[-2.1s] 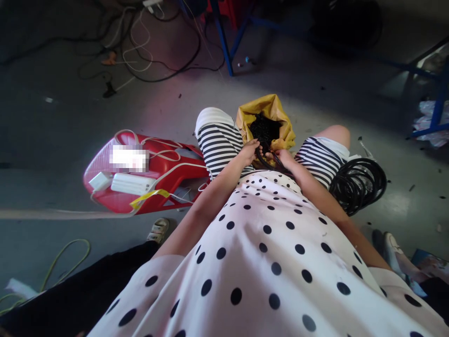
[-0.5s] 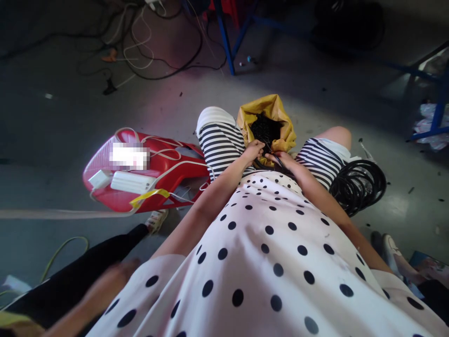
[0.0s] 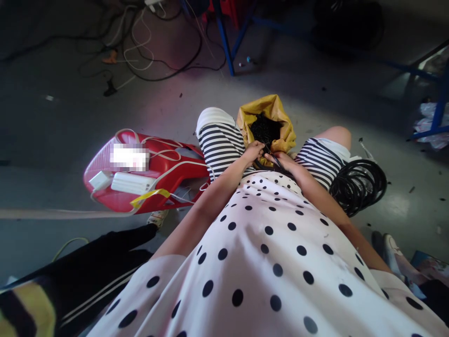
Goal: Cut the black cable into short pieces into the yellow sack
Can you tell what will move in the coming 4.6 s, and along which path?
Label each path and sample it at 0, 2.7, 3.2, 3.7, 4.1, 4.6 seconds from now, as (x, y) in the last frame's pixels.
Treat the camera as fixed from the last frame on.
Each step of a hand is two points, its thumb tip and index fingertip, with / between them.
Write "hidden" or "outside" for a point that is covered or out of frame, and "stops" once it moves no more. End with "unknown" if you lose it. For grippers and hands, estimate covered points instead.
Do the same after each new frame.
black cable: (275, 166) (267, 177) (268, 172) (265, 169) (269, 169) (273, 173)
left hand: (265, 145)/(262, 147) (265, 155)/(261, 158) (267, 153)/(261, 160) (264, 143)/(258, 156) (262, 132)/(265, 139) (272, 137)/(268, 139)

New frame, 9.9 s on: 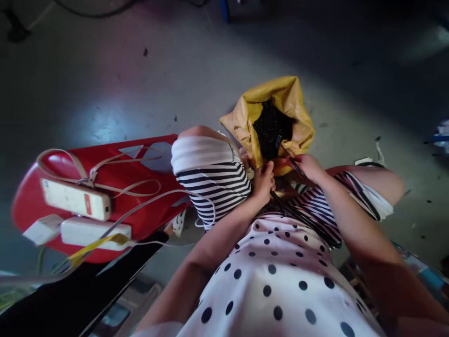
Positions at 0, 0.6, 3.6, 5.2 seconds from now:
black cable: (282, 204) (292, 211) hidden (279, 206)
left hand: (273, 157)/(274, 167) (293, 165)/(281, 174) unknown
right hand: (280, 161)/(290, 170) (287, 194)/(296, 197) (270, 160)/(275, 159) (275, 162)/(281, 170)

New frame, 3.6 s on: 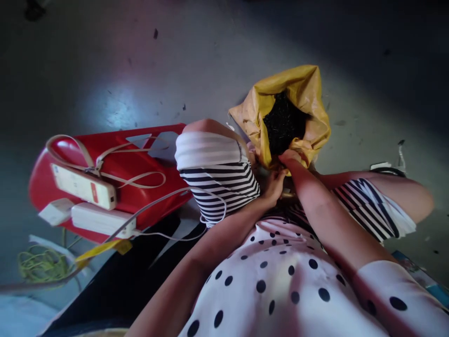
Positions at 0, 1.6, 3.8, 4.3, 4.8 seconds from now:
black cable: hidden (284, 207) (288, 197) stops
right hand: (279, 157)/(284, 157) (284, 161)/(290, 169) unknown

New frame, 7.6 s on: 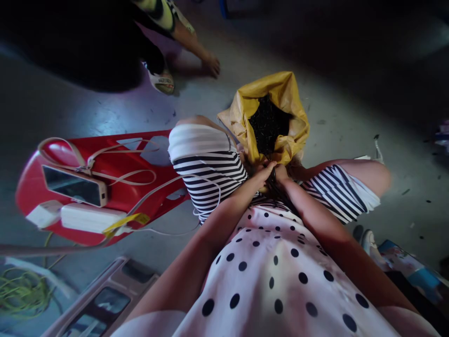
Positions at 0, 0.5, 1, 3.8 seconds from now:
left hand: (279, 160)/(275, 168) (269, 145)/(265, 159) (280, 148)/(270, 156) (271, 145)/(267, 155)
right hand: (267, 165)/(265, 171) (274, 168)/(279, 171) (276, 175)/(286, 177) unknown

